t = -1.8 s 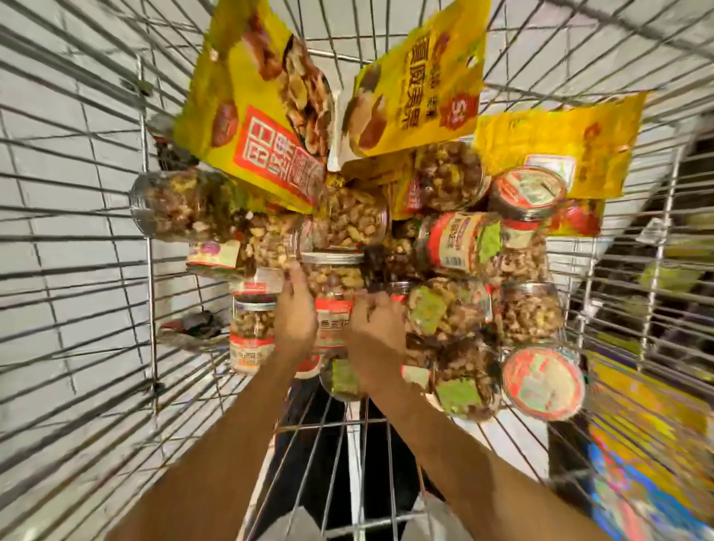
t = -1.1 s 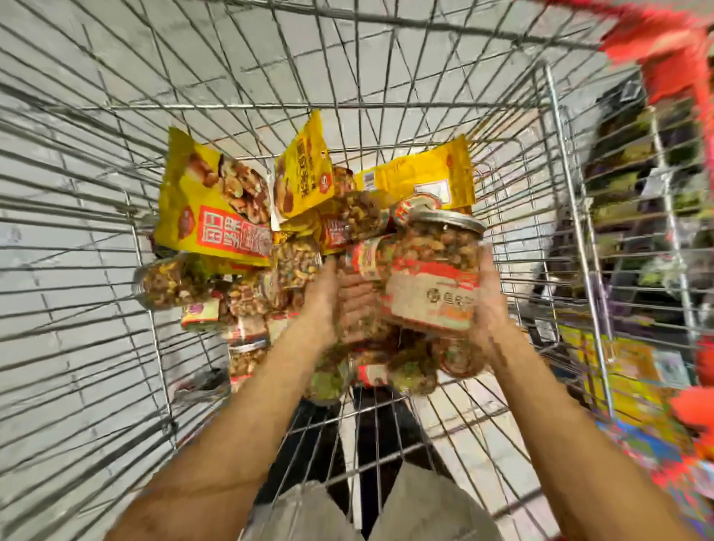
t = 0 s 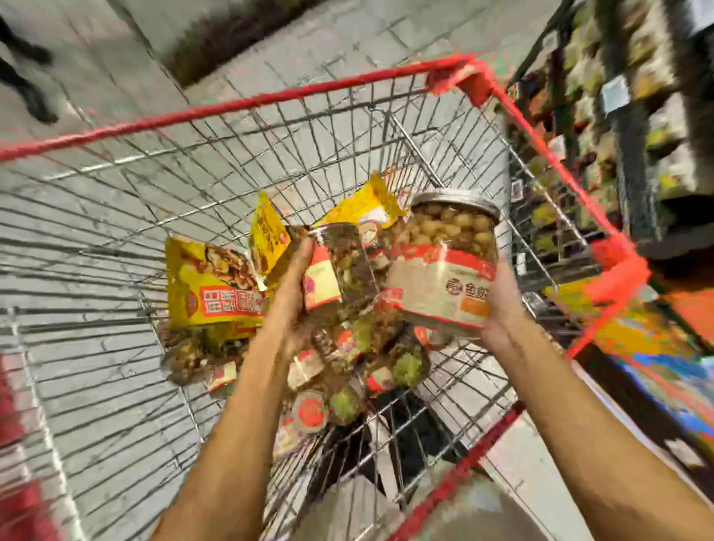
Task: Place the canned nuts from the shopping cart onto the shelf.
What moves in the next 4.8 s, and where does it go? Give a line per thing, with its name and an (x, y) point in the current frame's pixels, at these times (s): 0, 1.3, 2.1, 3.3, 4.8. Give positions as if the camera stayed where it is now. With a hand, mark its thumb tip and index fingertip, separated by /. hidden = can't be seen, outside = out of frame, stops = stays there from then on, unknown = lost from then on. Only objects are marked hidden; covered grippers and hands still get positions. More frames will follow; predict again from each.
large jar of coated peanuts with silver lid: (444, 262) outside outside outside outside
small cashew jar with red and yellow label: (335, 268) outside outside outside outside
left hand: (313, 241)/(346, 251) outside outside outside outside
right hand: (486, 239)/(437, 254) outside outside outside outside

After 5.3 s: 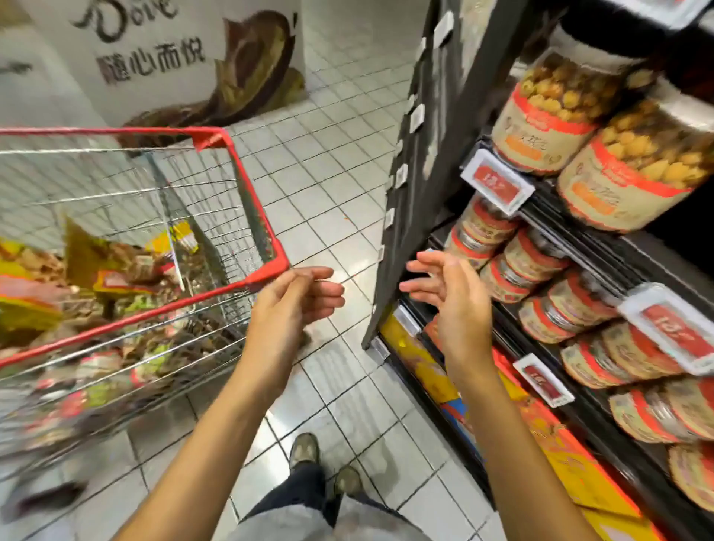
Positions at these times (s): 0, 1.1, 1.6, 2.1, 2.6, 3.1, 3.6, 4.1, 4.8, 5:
small cashew jar with red and yellow label: hidden outside outside outside (48, 347) (48, 338) outside (51, 252) outside outside
small cashew jar with red and yellow label: hidden outside outside outside outside (2, 372) outside outside outside outside
left hand: (289, 280)/(316, 281) outside outside outside/(6, 329) outside (20, 351)/outside outside outside outside outside
right hand: (431, 262)/(403, 262) (16, 327)/outside (35, 357)/(19, 366) (22, 331)/(18, 354) (62, 310)/(37, 346) (63, 304)/(33, 335) (2, 240)/outside (109, 242)/outside outside outside

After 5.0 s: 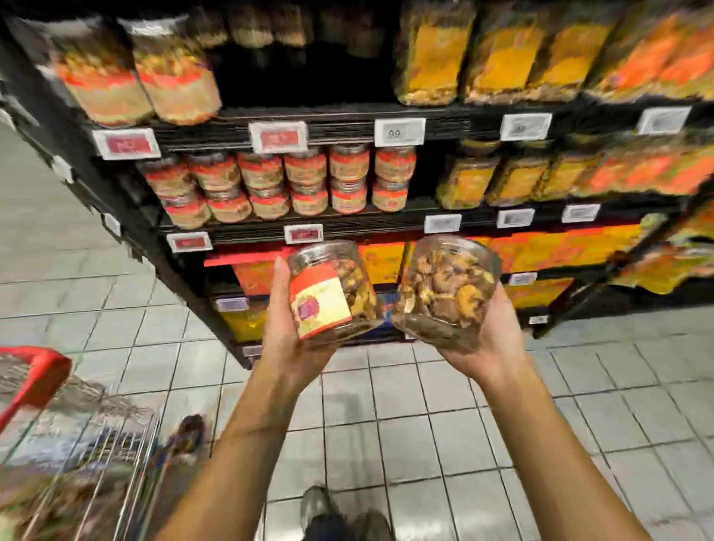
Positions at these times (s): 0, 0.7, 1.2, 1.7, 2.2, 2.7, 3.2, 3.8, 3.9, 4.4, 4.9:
small cashew jar with red and yellow label: (446, 292) (477, 226) (496, 220) (478, 249) (480, 255) (469, 251) (468, 239) (428, 209) (427, 210) (435, 175) (432, 160)
small cashew jar with red and yellow label: (332, 292) (406, 195) (441, 192) (433, 193) (434, 187) (436, 180) stops
left hand: (291, 251)/(354, 259) (381, 177)/(412, 189) (428, 177)/(418, 185) (431, 186)/(409, 184) (440, 182)/(406, 175) (426, 220)/(418, 205) (425, 219)/(421, 208) (424, 194)/(423, 199) (422, 190)/(418, 200) (414, 172)/(419, 165) (416, 158)/(428, 161)
right hand: (468, 260)/(434, 260) (497, 214)/(471, 208) (511, 206)/(483, 203) (492, 238)/(472, 235) (496, 243)/(471, 244) (486, 240)/(464, 237) (486, 225)/(461, 222) (480, 190)/(441, 197) (474, 194)/(438, 203) (479, 172)/(454, 164) (457, 161)/(440, 158)

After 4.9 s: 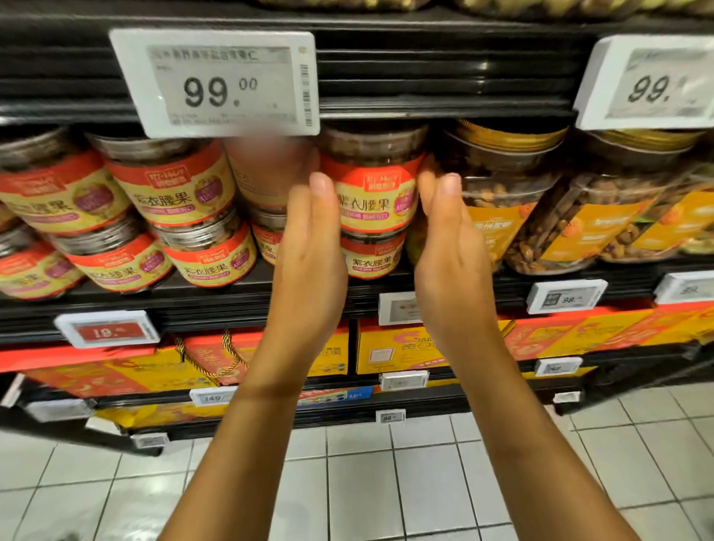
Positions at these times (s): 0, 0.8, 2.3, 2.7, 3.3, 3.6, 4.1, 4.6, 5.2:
left hand: (320, 174)/(355, 184) (335, 232)/(339, 191) unknown
right hand: (440, 186)/(402, 173) (440, 224)/(400, 205) unknown

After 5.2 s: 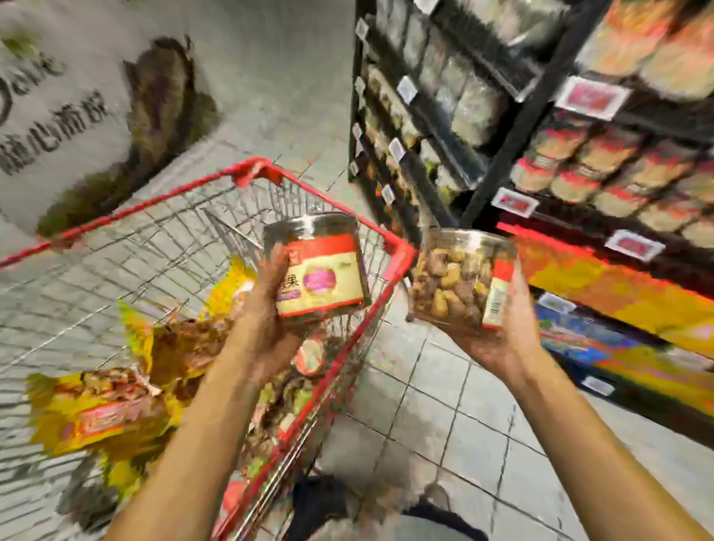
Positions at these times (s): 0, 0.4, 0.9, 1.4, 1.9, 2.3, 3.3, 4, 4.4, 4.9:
small cashew jar with red and yellow label: (463, 279) (704, 317) (653, 244) (601, 227) (594, 244) (593, 241) (567, 185) (577, 139) stops
small cashew jar with red and yellow label: (317, 268) (607, 278) (590, 208) (539, 178) (544, 168) (538, 170) (558, 169) stops
left hand: (286, 267)/(332, 257) (600, 245)/(635, 257) (584, 172)/(614, 195) (553, 168)/(535, 163) (563, 161)/(536, 150) (555, 169)/(528, 154) (575, 152)/(551, 164) (542, 129)/(556, 121) (541, 144)/(539, 137) (543, 157)/(547, 152)
right hand: (508, 250)/(449, 263) outside outside/(657, 214) (639, 211)/(607, 208) (628, 228)/(606, 230) (625, 229)/(609, 233) (638, 182)/(599, 177) (612, 152)/(594, 141) (601, 158)/(577, 150) (604, 165)/(581, 161)

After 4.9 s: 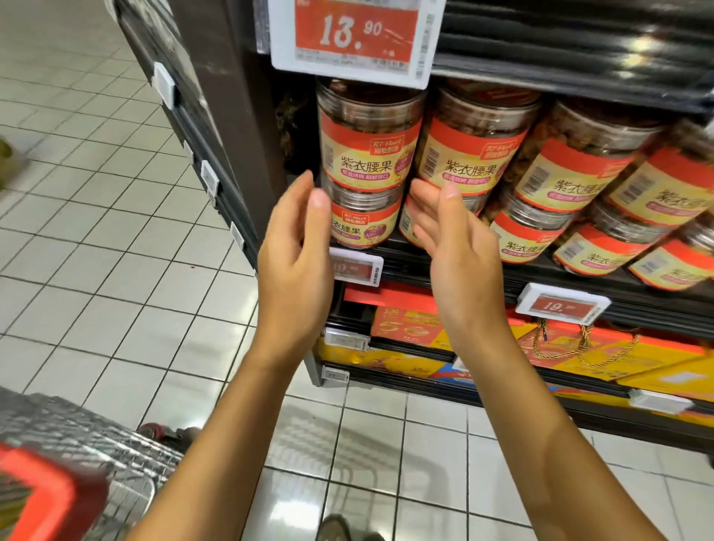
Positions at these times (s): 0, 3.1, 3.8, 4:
left hand: (312, 199)/(330, 180) outside unknown
right hand: (449, 193)/(407, 185) outside unknown

